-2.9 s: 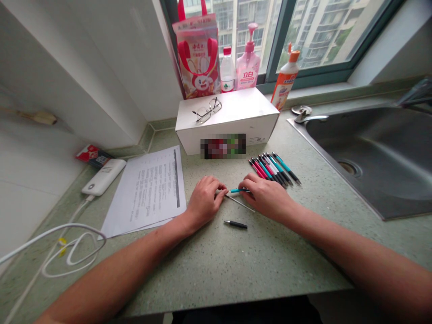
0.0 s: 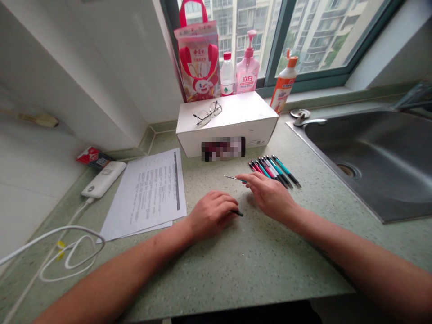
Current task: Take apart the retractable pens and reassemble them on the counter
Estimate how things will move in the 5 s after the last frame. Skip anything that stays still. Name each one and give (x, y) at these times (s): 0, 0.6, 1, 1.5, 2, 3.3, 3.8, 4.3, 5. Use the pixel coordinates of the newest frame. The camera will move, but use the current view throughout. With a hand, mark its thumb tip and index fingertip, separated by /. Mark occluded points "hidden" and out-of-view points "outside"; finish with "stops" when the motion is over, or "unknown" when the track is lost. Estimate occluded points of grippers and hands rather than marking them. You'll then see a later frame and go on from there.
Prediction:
teal retractable pen barrel: (245, 183) (241, 187) (238, 190) (235, 193) (237, 198) (232, 194) (234, 190) stops
thin white ink refill: (232, 178) (229, 182) (230, 187) hidden hidden hidden hidden hidden hidden
black pen grip section: (236, 212) (213, 183) (220, 188) (222, 194) (227, 198) (219, 193) (224, 189) stops
left hand: (235, 213)/(240, 212) (216, 187)/(218, 183) (222, 192)/(225, 189) (227, 197)/(229, 194) (229, 200)/(232, 199) (228, 198)/(224, 187) (221, 190)/(221, 189) stops
right hand: (252, 186)/(237, 177) (254, 188)/(235, 181) (253, 190)/(234, 186) (245, 196)/(231, 191) (241, 199)/(232, 195) (239, 195)/(236, 196) (241, 192)/(238, 192) stops

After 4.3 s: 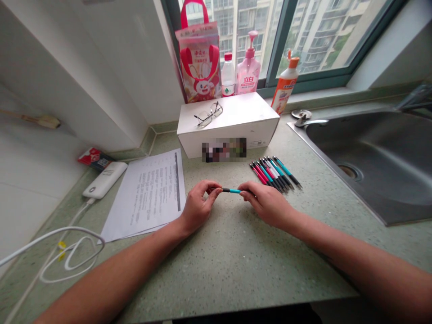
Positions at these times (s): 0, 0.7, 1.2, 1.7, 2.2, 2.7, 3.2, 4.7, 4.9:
teal retractable pen barrel: (235, 191) (236, 190) (236, 192) (242, 188) (241, 189) (250, 180) (252, 181) hidden hidden
black pen grip section: (225, 190) (226, 190) (226, 190) (231, 197) (231, 198) (248, 202) hidden hidden hidden
bunch of colored retractable pens: (275, 175) (275, 175) (275, 175) (275, 175) (275, 175) (275, 175) (275, 175) (266, 171) (260, 168)
left hand: (220, 190)/(220, 189) (220, 189)/(219, 187) (220, 191)/(219, 190) (227, 203)/(227, 204) (227, 204)/(230, 208) (229, 204)/(232, 199) stops
right hand: (241, 193)/(239, 193) (242, 192)/(239, 193) (242, 192)/(241, 198) (246, 179)/(245, 174) (247, 178)/(243, 165) (246, 179)/(243, 170) (255, 184)/(251, 173) (272, 183)/(272, 177) (266, 179)/(265, 175)

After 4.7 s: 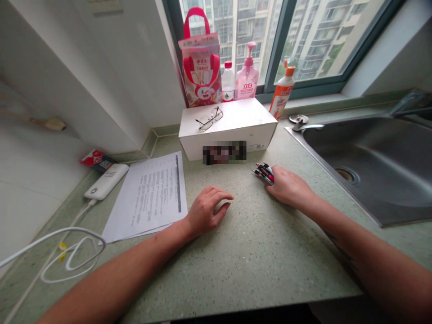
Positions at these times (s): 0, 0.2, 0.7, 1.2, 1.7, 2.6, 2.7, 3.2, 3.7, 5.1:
bunch of colored retractable pens: (265, 174) (259, 171) hidden (233, 192) hidden (228, 188) (227, 188) (227, 191) (224, 189) (231, 193)
left hand: (228, 204)/(233, 201) (227, 204)/(232, 200) (259, 210)/(245, 184) (242, 196)/(242, 183) (230, 190)/(222, 186) (241, 204)/(236, 200) (242, 204)/(235, 199) (241, 207)/(239, 198) (242, 207)/(238, 197) (241, 211)/(240, 213)
right hand: (271, 186)/(271, 180) (265, 182)/(265, 178) (229, 203)/(229, 203) (225, 209)/(220, 197) (223, 209)/(219, 187) (226, 218)/(223, 187) (227, 218)/(223, 186) (227, 216)/(223, 186) (228, 217)/(224, 186) (225, 217)/(222, 194)

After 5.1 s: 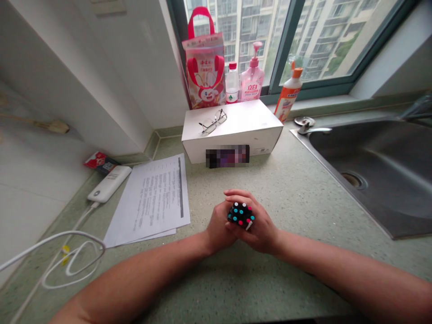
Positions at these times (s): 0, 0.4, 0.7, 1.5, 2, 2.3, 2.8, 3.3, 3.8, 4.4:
bunch of colored retractable pens: (241, 215) (242, 214) (242, 215) (243, 209) (242, 206) (242, 207) (237, 192) (181, 182) stops
left hand: (246, 218)/(244, 220) (247, 220)/(245, 221) (247, 220)/(245, 222) (247, 214)/(246, 209) (247, 214)/(245, 205) (247, 214)/(245, 205) (240, 200)/(236, 197) (185, 188)/(176, 185) (190, 189)/(177, 179) (187, 190)/(182, 190)
right hand: (229, 225)/(227, 201) (230, 226)/(229, 201) (231, 227)/(229, 200) (231, 221)/(231, 196) (231, 220)/(231, 195) (231, 219)/(231, 196) (231, 210)/(231, 189) (230, 206)/(227, 187) (230, 206)/(226, 188) (230, 206)/(225, 190)

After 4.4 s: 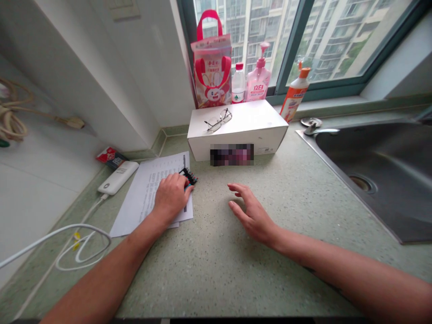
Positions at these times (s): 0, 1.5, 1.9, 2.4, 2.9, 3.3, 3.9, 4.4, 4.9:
bunch of colored retractable pens: (187, 178) (177, 187) stops
teal retractable pen barrel: hidden (237, 196) (239, 199) (238, 200) (241, 201) (241, 200) (241, 197) (250, 183) (240, 198)
left hand: (191, 186)/(186, 186) (226, 197)/(228, 201) (230, 202)/(231, 200) (230, 204)/(232, 201) (231, 203)/(232, 201) (229, 202)/(232, 199) (228, 201)/(231, 198) (220, 194)/(223, 192) (223, 197)/(223, 197)
right hand: (232, 203)/(228, 187) (243, 199)/(238, 194) (240, 202)/(236, 198) (239, 203)/(236, 200) (240, 204)/(237, 202) (241, 202)/(238, 201) (244, 198)/(240, 196) (254, 186)/(248, 183) (248, 196)/(241, 197)

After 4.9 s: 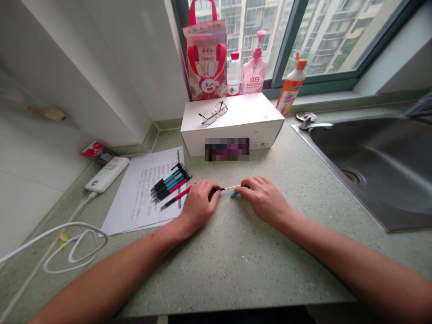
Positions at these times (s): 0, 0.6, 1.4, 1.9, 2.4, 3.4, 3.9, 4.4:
black pen grip section: (219, 190) (218, 192) (213, 187) (218, 188) (218, 186) (226, 195) (232, 200) (234, 198)
thin white ink refill: (232, 187) (229, 190) (227, 183) (233, 185) (236, 189) (234, 205) stops
left hand: (219, 193)/(219, 193) (219, 194)/(220, 194) (214, 189)/(214, 189) (217, 191)/(218, 185) (216, 191)/(222, 191) (226, 200)/(227, 197) (228, 204)/(230, 200) (226, 201)/(227, 198)
right hand: (243, 192)/(236, 193) (250, 187)/(239, 186) (239, 189)/(237, 190) (247, 183)/(245, 185) (250, 184)/(247, 187) (247, 203)/(248, 203) (239, 202)/(242, 206) (239, 200)/(237, 199)

